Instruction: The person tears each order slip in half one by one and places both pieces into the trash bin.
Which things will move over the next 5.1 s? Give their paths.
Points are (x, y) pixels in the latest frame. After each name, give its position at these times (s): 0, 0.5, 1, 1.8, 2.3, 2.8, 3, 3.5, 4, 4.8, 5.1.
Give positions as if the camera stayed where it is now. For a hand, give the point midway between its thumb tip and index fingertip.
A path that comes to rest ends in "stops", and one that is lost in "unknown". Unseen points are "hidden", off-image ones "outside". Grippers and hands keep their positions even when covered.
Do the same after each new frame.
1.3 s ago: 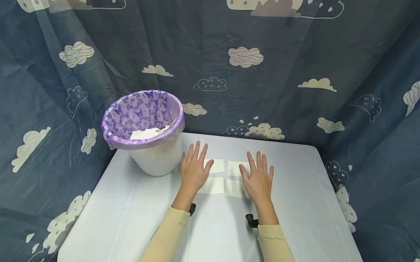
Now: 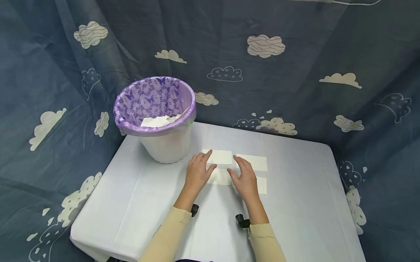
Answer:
white paper order slip: (219, 177) (219, 177) (219, 177) (219, 177) (215, 175) (215, 175) (215, 174) (217, 178) (224, 179) (233, 182) (234, 180)
left hand: (220, 157) (220, 164) (220, 168) (219, 171) (219, 172) (219, 172) (220, 173) (221, 171) (228, 170) (237, 172) (238, 168)
right hand: (237, 162) (232, 167) (229, 170) (224, 171) (223, 172) (223, 172) (224, 171) (225, 172) (230, 171) (238, 173) (239, 168)

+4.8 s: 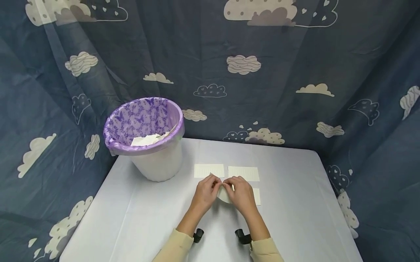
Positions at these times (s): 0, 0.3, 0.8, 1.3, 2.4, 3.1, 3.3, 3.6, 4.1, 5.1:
white paper order slip: (222, 191) (222, 189) (224, 181) (223, 182) (223, 179) (224, 177) (224, 177) (224, 175) (225, 174) (226, 172)
left hand: (227, 182) (228, 178) (228, 170) (228, 171) (225, 170) (223, 171) (223, 171) (221, 172) (219, 172) (214, 171)
right hand: (229, 183) (229, 178) (229, 171) (229, 172) (233, 168) (237, 167) (238, 167) (240, 166) (242, 166) (247, 165)

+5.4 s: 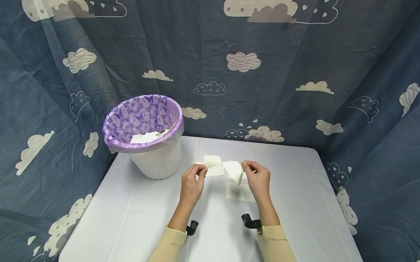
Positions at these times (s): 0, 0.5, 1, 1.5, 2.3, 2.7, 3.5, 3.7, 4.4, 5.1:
white paper order slip: (229, 170) (234, 168) (234, 165) (226, 154) (206, 127) (193, 119) (162, 114) (158, 120) (160, 134) (160, 134)
torn half of white order slip: hidden (209, 158) (203, 159) (200, 150) (189, 133) (174, 124) (148, 120) (146, 122) hidden hidden
left hand: (213, 169) (211, 168) (211, 166) (210, 158) (199, 141) (186, 133) (162, 127) (161, 127) (161, 126) (179, 132)
right hand: (249, 162) (251, 163) (251, 162) (243, 153) (222, 135) (209, 128) (179, 123) (176, 124) (176, 123) (196, 129)

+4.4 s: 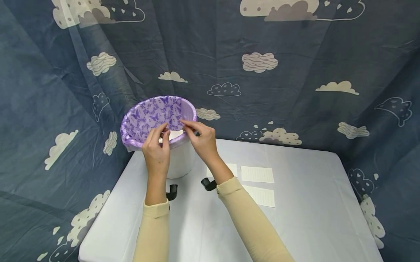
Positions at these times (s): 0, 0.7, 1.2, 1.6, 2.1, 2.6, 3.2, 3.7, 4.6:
left hand: (175, 127) (192, 133) (215, 142) (221, 150) (223, 160) (224, 164) (223, 163) (225, 165) (226, 165)
right hand: (190, 124) (210, 130) (228, 143) (233, 152) (235, 159) (234, 162) (233, 162) (232, 164) (231, 165)

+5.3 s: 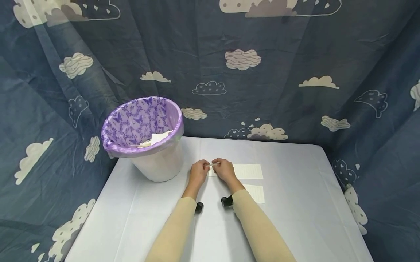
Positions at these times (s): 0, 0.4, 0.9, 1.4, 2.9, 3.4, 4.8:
white paper order slip: (211, 170) (211, 171) (212, 172) (217, 174) (223, 171) (225, 172) (226, 173)
left hand: (215, 165) (216, 166) (217, 167) (221, 169) (229, 167) stops
right hand: (219, 164) (219, 166) (220, 167) (224, 169) (231, 167) (232, 168) (237, 166)

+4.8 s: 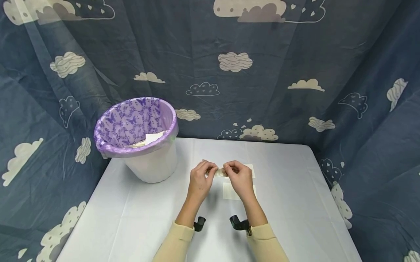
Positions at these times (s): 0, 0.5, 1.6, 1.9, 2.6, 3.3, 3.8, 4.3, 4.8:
white paper order slip: (220, 172) (222, 172) (228, 166) (232, 161) (235, 157) (236, 154) (221, 137) (193, 123) (170, 120)
torn half of white order slip: hidden hidden (213, 161) (212, 161) (211, 161) (204, 157) (190, 142) (162, 127) (138, 129)
left hand: (223, 167) (223, 168) (218, 167) (217, 167) (213, 165) (207, 163) (197, 150) (171, 137) (152, 132)
right hand: (230, 165) (232, 165) (240, 164) (241, 164) (244, 163) (245, 160) (231, 144) (204, 129) (178, 122)

